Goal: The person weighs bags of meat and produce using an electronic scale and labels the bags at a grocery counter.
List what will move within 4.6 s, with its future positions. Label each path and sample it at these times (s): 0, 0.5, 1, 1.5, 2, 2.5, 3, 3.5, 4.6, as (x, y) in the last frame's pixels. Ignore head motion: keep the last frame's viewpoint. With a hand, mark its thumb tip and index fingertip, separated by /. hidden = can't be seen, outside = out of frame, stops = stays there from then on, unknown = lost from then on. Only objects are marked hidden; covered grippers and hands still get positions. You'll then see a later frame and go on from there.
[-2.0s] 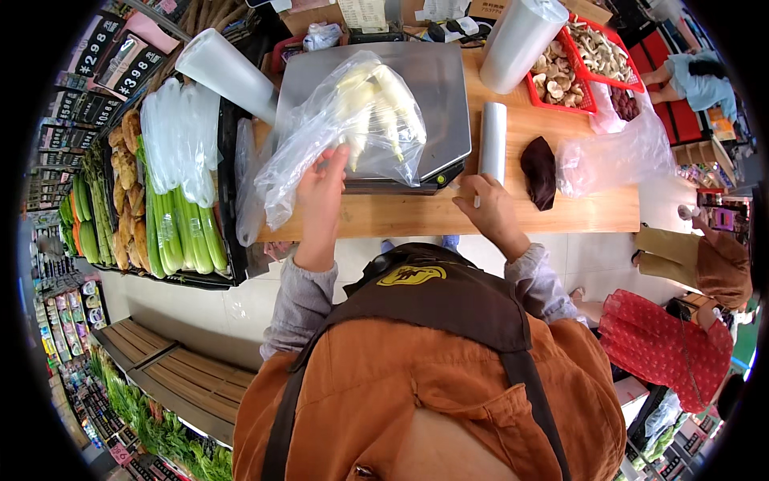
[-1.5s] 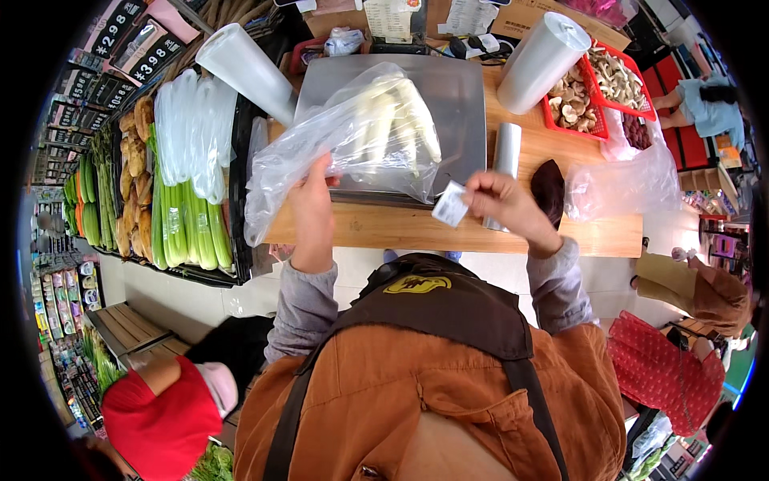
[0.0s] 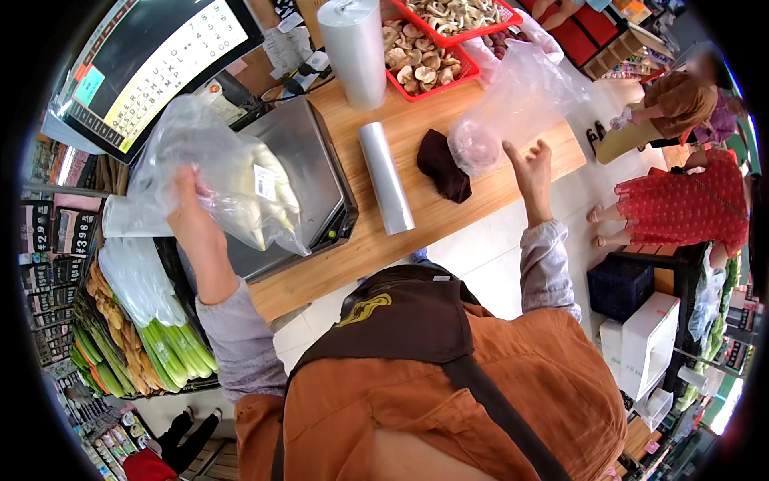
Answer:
clear bag of pale vegetable shoots: (228, 186) (425, 91) (485, 95) stops
clear bag with round pink item: (507, 114) (534, 111) (553, 133) (286, 124) (205, 203) (203, 190) stops
white price label: (264, 183) (390, 141) (489, 123) hidden hidden hidden hidden hidden hidden
left hand: (187, 168)/(194, 167) (388, 46)/(391, 56) (473, 81)/(474, 76) (203, 166)/(205, 149) (197, 292)/(195, 282) (225, 322)/(224, 315) (235, 353)/(238, 348) (237, 360)/(242, 356) (250, 254)/(240, 248)
right hand: (503, 143)/(532, 141) (547, 110)/(539, 114) (559, 138)/(550, 133) (284, 116)/(283, 123) (200, 212)/(191, 181) (182, 94)/(185, 104) (112, 106)/(97, 103) (118, 92)/(106, 86) (353, 232)/(358, 229)

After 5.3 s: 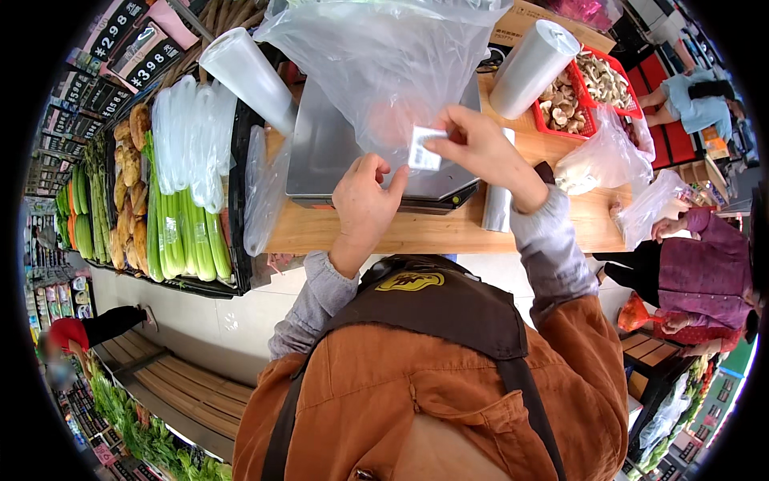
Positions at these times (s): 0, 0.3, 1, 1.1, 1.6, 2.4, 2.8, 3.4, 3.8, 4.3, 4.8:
clear bag with round pink item: (387, 84) (387, 91) (457, 54) (494, 49) (567, 130) (566, 148) stops
clear bag with piece of meat: (649, 207) (649, 207) (649, 207) (649, 207) (640, 197) (683, 184) (539, 76) (341, 166) (350, 179) (357, 167) (357, 167)
white price label: (425, 149) (403, 127) (442, 119) (496, 116) (549, 168) (556, 167) (556, 167) (556, 167) (556, 167) hidden hidden
left hand: (406, 171)/(383, 174) (392, 163)/(367, 155) (439, 49)/(431, 55) (482, 32)/(478, 48) (557, 130)/(555, 127) (528, 175)/(514, 135) (417, 191)/(398, 155) (314, 233)/(305, 215) (275, 248)/(287, 233) (264, 290)/(274, 274) (264, 277)/(275, 263)
right hand: (431, 147)/(444, 138) (405, 137)/(420, 118) (504, 149)/(511, 142) (573, 188)/(572, 187) (632, 194)/(652, 204) (689, 210)/(685, 205) (562, 77)/(552, 74) (379, 204)/(358, 176) (397, 171)/(388, 154) (344, 46)/(355, 47) (448, 21)/(451, 22)

